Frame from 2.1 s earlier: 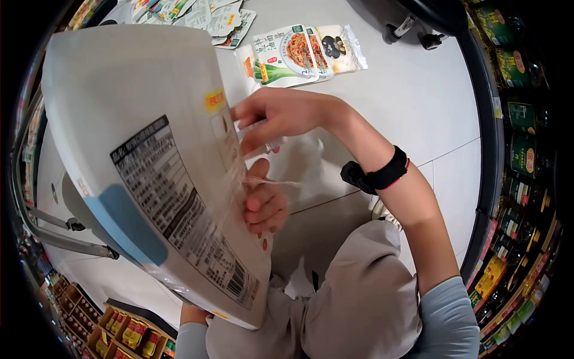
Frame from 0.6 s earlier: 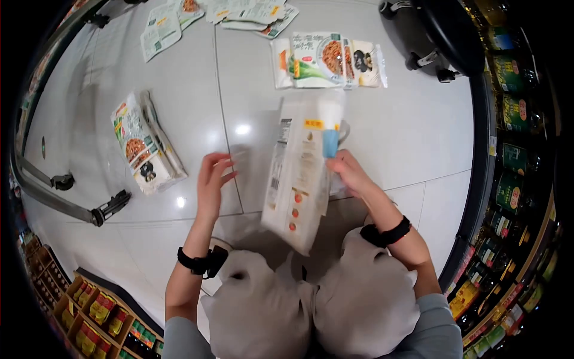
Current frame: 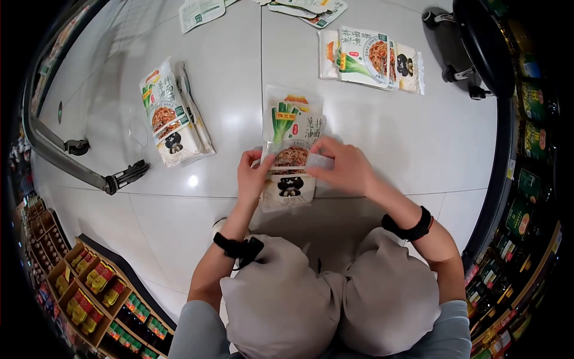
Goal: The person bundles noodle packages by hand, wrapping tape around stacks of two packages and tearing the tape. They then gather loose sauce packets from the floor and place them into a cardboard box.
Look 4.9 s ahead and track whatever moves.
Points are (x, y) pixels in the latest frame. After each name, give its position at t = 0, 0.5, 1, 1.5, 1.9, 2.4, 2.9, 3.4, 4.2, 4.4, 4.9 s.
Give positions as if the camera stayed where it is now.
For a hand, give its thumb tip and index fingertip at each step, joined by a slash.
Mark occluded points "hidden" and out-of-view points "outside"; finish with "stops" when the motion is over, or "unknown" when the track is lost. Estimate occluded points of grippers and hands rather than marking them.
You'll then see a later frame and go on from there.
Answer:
noodle package with taped sauce packets: (291, 151) (289, 149) (292, 146) (284, 134) (305, 135) (269, 149) (272, 148) (288, 150) (275, 169) (270, 175) (274, 173)
clear tape roll: (319, 163) (344, 145) (357, 168) (421, 183) (450, 180) (332, 125) (356, 137) (325, 154) (287, 176) (292, 181) (301, 168)
left hand: (274, 155)/(262, 149) (265, 146)/(264, 142) (271, 145)/(271, 133) (248, 127)/(270, 107) (272, 132)/(278, 110) (304, 139)/(317, 154) (322, 149)/(317, 168) (299, 155)/(320, 162) (289, 188)/(276, 162) (280, 190)/(266, 162) (274, 191)/(261, 161)
right hand: (310, 168)/(318, 147) (334, 143)/(339, 141) (358, 160)/(350, 157) (421, 189)/(413, 187) (443, 180)/(438, 177) (327, 146)/(319, 114) (349, 158)/(327, 138) (355, 142)/(329, 130) (284, 184)/(288, 168) (291, 189)/(287, 171) (294, 176)/(296, 162)

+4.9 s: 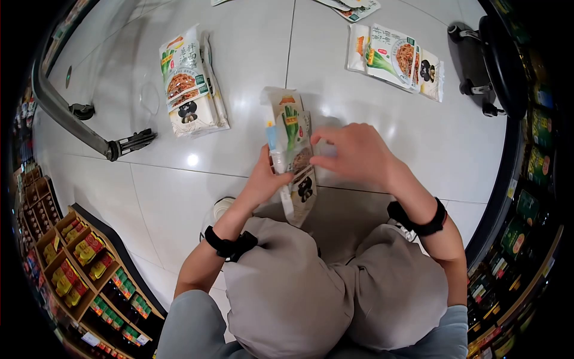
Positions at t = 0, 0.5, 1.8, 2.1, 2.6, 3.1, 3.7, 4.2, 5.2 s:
noodle package with taped sauce packets: (291, 154) (286, 149) (392, 186) (399, 241) (349, 209) (348, 135) (338, 129) (339, 126) (318, 130)
clear tape roll: (326, 149) (347, 144) (322, 132) (315, 140) (356, 114) hidden hidden hidden (347, 111)
left hand: (290, 172)/(279, 141) (278, 152)/(273, 142) (354, 216)/(370, 175) (358, 227)/(385, 199) (328, 192)/(340, 179) (317, 137)/(345, 113) (331, 128)/(337, 99) (328, 142)/(328, 118) (326, 158)/(298, 105)
right hand: (319, 156)/(322, 143) (342, 148)/(337, 137) (318, 148)/(310, 131) (306, 150)/(304, 136) (356, 129)/(350, 120) (356, 208)/(344, 173) (360, 138)/(357, 126) (364, 126)/(359, 113) (324, 129)/(319, 131)

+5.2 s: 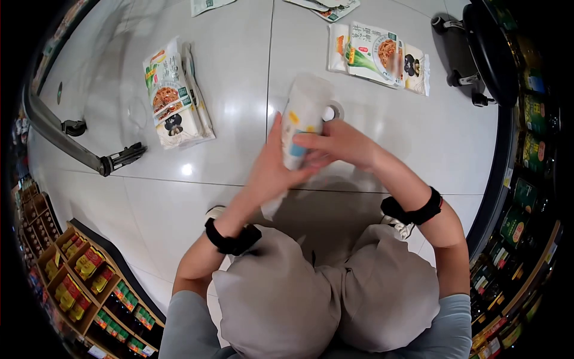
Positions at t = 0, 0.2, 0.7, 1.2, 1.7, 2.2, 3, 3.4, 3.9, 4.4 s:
noodle package with taped sauce packets: (300, 135) (267, 136) (299, 124) (313, 123) (311, 115) (261, 103) (162, 95) (155, 87) stops
left hand: (308, 163)/(277, 112) (255, 140)/(258, 115) (243, 93)/(269, 95) (281, 131)/(289, 132) (282, 138)/(286, 120) (235, 151)/(227, 119) (151, 130)/(134, 120) (192, 53)/(182, 28) (311, 18)/(319, 8) (310, 26)/(319, 7)
right hand: (301, 135)/(300, 136) (301, 125)/(304, 108) (311, 131)/(311, 109) (339, 125)/(332, 108) (345, 122)/(338, 102) (335, 96)/(314, 91) (367, 118)/(355, 122) (361, 126)/(362, 111) (362, 133)/(365, 100) (362, 136)/(362, 102)

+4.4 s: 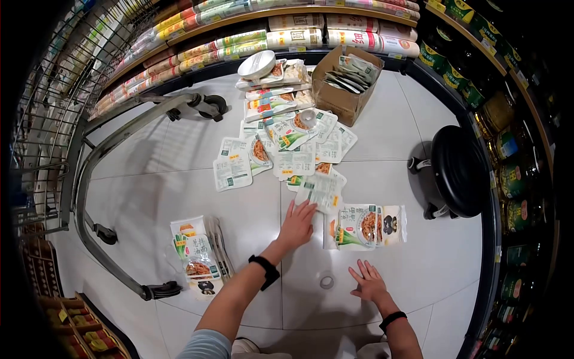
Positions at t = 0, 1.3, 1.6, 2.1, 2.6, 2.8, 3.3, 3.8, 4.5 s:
green and white sauce packet: (321, 190) (278, 280) (267, 271) (280, 250) (282, 251) (281, 251) (281, 251) (284, 253) (347, 236)
noodle package with blue band: (274, 118) (274, 118) (274, 118) (274, 118) (281, 119) (283, 118) (281, 126) (290, 133) (290, 133)
left hand: (308, 224)/(314, 207) (267, 269)/(269, 263) (268, 254)/(272, 250) (270, 235)/(272, 230) (269, 236)/(271, 231) (270, 235)/(271, 230) (270, 234)/(271, 230) (269, 233)/(270, 230) (185, 314)/(180, 310)
right hand: (352, 290)/(351, 266) (388, 270)/(390, 254) (326, 192)/(325, 184) (289, 113)/(287, 115) (289, 108)/(290, 110) (290, 112)/(291, 112) (289, 125)/(290, 123) (304, 209)/(296, 186) (305, 210)/(296, 189)

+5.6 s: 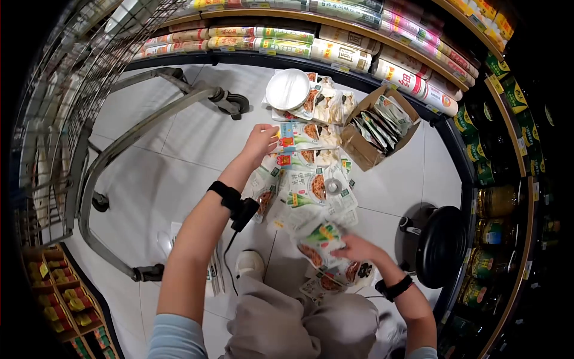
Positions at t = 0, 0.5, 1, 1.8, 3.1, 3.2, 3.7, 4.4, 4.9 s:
noodle package with taped sauce packets: (191, 255) (191, 255) (191, 255) (191, 255) (194, 260) (192, 258) (184, 249) (179, 221) (181, 220)
white noodle package bundle: hidden hidden hidden hidden (219, 255) (216, 245) (209, 232) (203, 218) (203, 229)
green and white sauce packet: (321, 244) (321, 247) (313, 243) (330, 254) (257, 261) (235, 267) (218, 263) (229, 246) (297, 272)
left hand: (278, 126)/(275, 126) (284, 99)/(285, 103) (291, 94)/(293, 97) (290, 114)/(291, 116) (194, 284)/(206, 282) (191, 281)/(202, 277) (189, 273)/(197, 270) (175, 246)/(182, 245) (219, 266)/(217, 256)
right hand: (332, 251)/(330, 245) (336, 244)/(340, 235) (326, 229)/(326, 229) (337, 232)/(334, 233) (230, 247)/(233, 238) (211, 247)/(222, 234) (197, 235)/(211, 226) (220, 215)/(215, 220) (294, 250)/(282, 257)

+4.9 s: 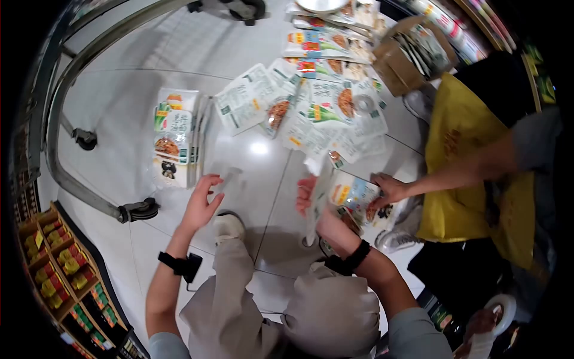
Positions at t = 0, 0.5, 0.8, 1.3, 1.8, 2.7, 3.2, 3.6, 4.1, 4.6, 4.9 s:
noodle package with taped sauce packets: (175, 137) (175, 137) (175, 137) (175, 137) (175, 137) (172, 137) (172, 136) (178, 138) (260, 152) (277, 157) (216, 143)
green and white sauce packet: (317, 202) (357, 238) (379, 269) (334, 268) (321, 267) (304, 262) (285, 230) (267, 207) stops
bunch of white sauce packets: (246, 100) (247, 94) (260, 96) (290, 108) (288, 132) stops
left hand: (219, 191)/(218, 178) (243, 124)/(235, 107) (244, 94)/(233, 73) (285, 116)/(269, 103) (206, 171)/(197, 149) (171, 177)/(174, 185) (163, 145)/(154, 139) (166, 163)/(159, 161) (173, 170)/(161, 160) (150, 151)/(150, 150) (171, 167)/(171, 166)
right hand: (316, 173)/(300, 181) (355, 190)/(329, 205) (388, 214)/(363, 224) (324, 235)/(312, 245) (306, 228)/(300, 228) (289, 225)/(288, 227) (282, 196)/(288, 195) (252, 180)/(257, 165) (265, 174)/(271, 158) (288, 176)/(292, 160) (227, 163)/(230, 146)

